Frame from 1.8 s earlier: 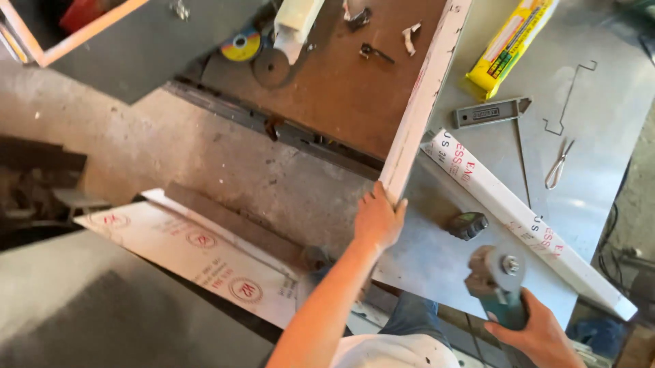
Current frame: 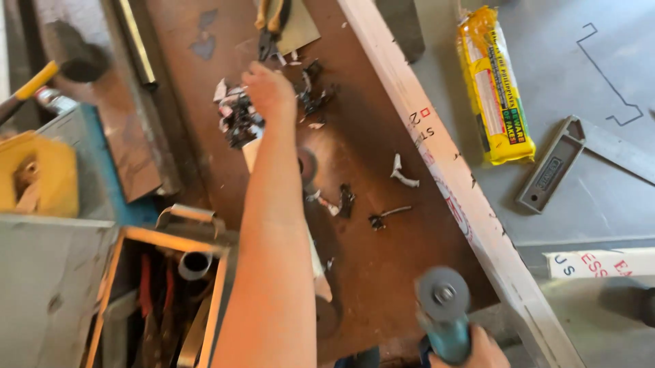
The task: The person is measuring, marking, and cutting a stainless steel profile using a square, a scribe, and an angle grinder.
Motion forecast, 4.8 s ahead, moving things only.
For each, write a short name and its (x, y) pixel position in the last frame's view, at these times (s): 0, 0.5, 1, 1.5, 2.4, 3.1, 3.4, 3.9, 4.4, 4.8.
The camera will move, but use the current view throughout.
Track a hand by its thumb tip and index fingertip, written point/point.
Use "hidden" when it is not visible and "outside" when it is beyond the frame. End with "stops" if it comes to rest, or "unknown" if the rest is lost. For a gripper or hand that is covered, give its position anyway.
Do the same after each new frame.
teal angle grinder: (449, 335) (417, 280) (443, 275) (455, 307) stops
yellow-handled pliers: (270, 22) (262, 21) (435, 177) outside outside outside outside outside outside outside
long stainless steel profile: (440, 164) (440, 164) (440, 164) (440, 164) (459, 179) (471, 187) (473, 193) (488, 209) (500, 215) (528, 270)
left hand: (278, 72)/(257, 67) (273, 46)/(265, 59) (487, 109)/(481, 103) outside outside outside outside outside outside outside
right hand: (428, 339)/(458, 300) (408, 286)/(438, 260) (417, 302)/(456, 262) outside outside outside outside outside outside outside

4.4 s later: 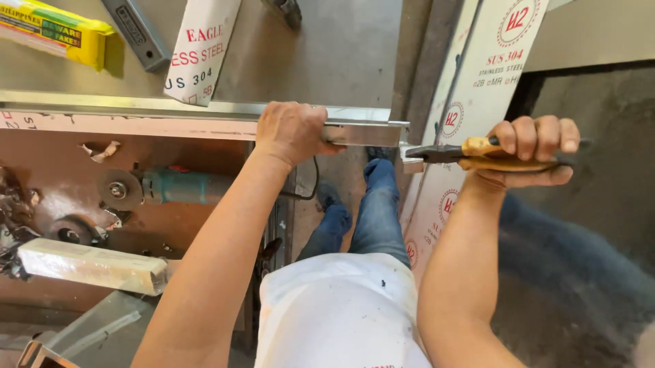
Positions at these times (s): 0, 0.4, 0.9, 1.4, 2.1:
yellow-handled pliers: (481, 153) (590, 217) (537, 230) (554, 192) (23, 251)
long stainless steel profile: (102, 116) (125, 133) stops
small steel offcut: (411, 158) (529, 253) (494, 277) (491, 251) hidden
left hand: (339, 153)/(314, 128) (340, 155)/(328, 121) (350, 252)/(346, 244) (273, 242)/(271, 239) (279, 359)/(281, 347)
right hand: (579, 160)/(575, 144) (622, 187)/(623, 201) (539, 191)/(544, 191) (567, 140)/(566, 139) outside/(13, 226)

